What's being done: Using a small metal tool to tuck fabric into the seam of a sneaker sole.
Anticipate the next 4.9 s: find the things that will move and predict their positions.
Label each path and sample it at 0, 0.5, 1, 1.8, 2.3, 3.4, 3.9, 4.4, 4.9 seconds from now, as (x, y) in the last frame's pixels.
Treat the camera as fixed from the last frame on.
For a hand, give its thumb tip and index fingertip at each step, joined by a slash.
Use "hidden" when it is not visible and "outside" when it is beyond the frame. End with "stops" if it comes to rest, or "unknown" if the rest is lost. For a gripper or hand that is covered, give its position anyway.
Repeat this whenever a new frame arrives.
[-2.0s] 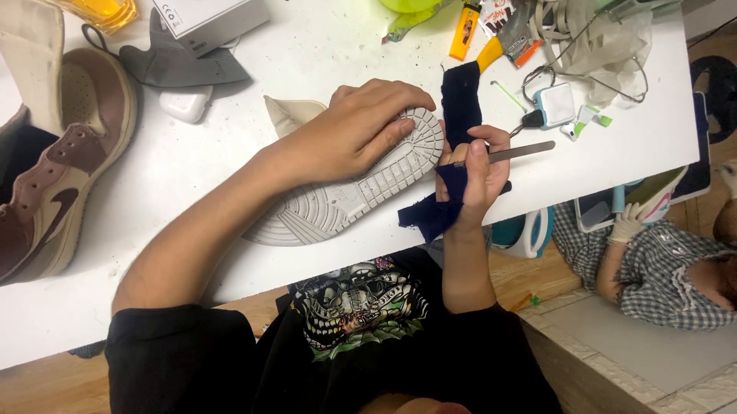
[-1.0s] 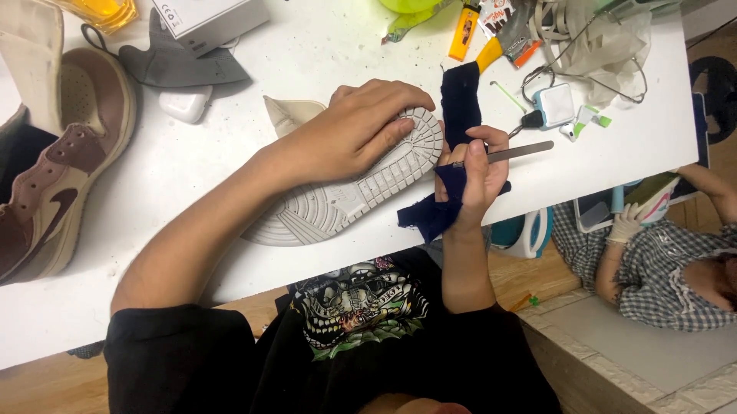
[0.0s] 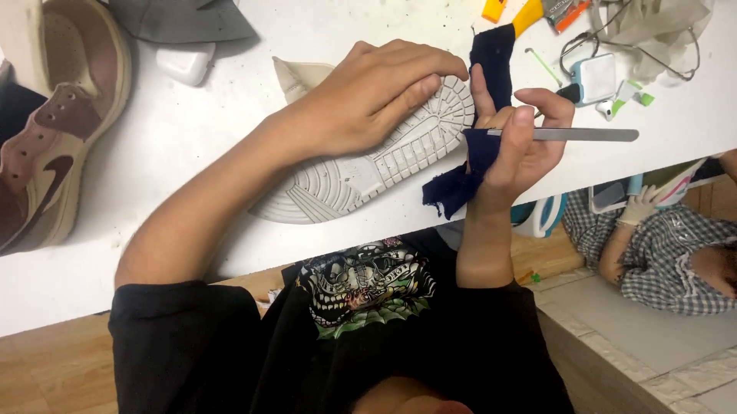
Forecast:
metal tweezers: (560, 135) (534, 157) (545, 148) (541, 140) (543, 153) (504, 186) (504, 188) (503, 183) (497, 185)
navy cloth strip: (480, 147) (447, 146) (457, 141) (456, 142) (462, 142) (444, 145) stops
right hand: (521, 110)/(518, 101) (473, 120)/(471, 111) (490, 114)/(482, 121) (484, 117)/(478, 125) (502, 124)/(495, 132) (458, 153)/(463, 131) stops

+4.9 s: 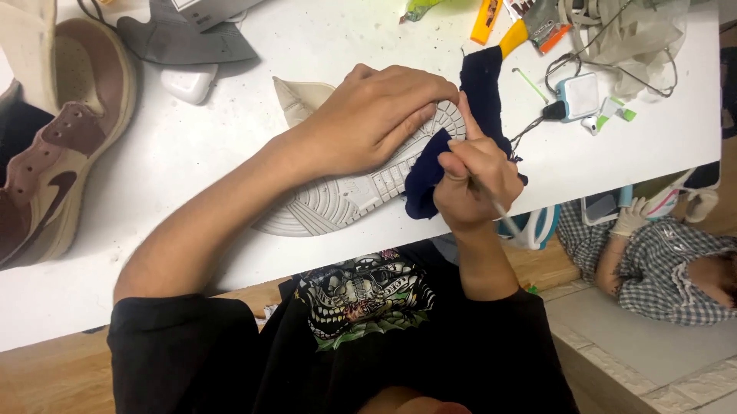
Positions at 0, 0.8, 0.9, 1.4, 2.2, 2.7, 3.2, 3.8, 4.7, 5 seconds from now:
metal tweezers: (488, 197) (496, 187) (490, 196) (499, 192) (497, 193) (493, 197) (503, 193) (502, 190) (494, 187) (499, 195)

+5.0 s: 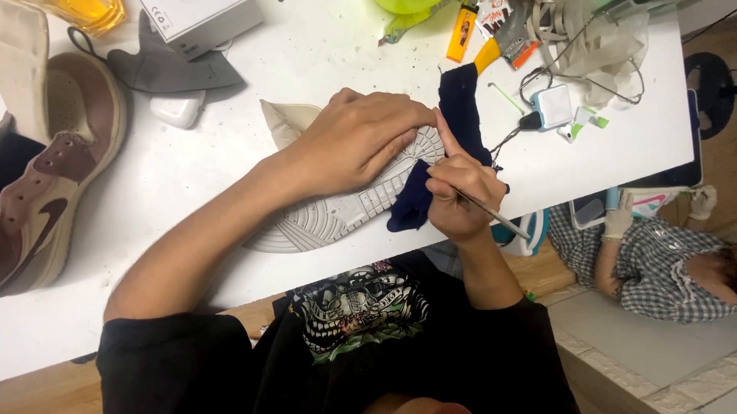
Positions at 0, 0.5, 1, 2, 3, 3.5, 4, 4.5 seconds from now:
metal tweezers: (478, 204) (540, 153) (529, 116) (519, 148) (491, 201) (455, 214) (466, 216) (459, 215)
navy cloth strip: (415, 184) (476, 171) (472, 176) (467, 152) (441, 150) (460, 137) (463, 138) (466, 142)
right hand: (434, 181)/(431, 172) (536, 140)/(513, 144) (561, 122)/(529, 125) (537, 144)/(494, 151) (444, 169)/(441, 158) (433, 176)/(434, 168) (435, 180)/(437, 167) (430, 179)/(440, 165)

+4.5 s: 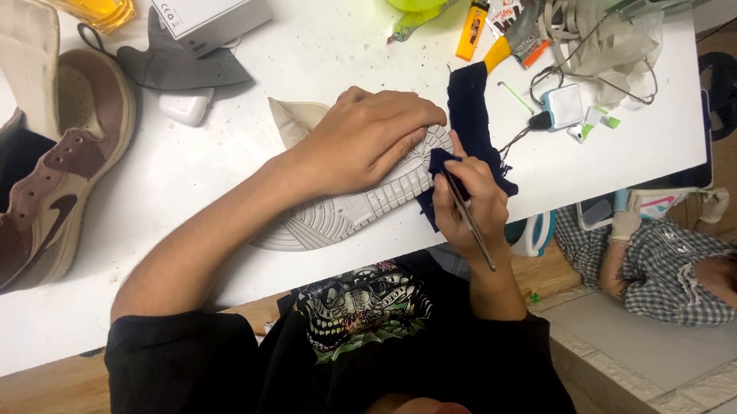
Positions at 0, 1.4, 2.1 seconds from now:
metal tweezers: (466, 216) (404, 228) (419, 240)
right hand: (437, 179)/(448, 165) (411, 182)/(414, 190) (421, 191)/(418, 182)

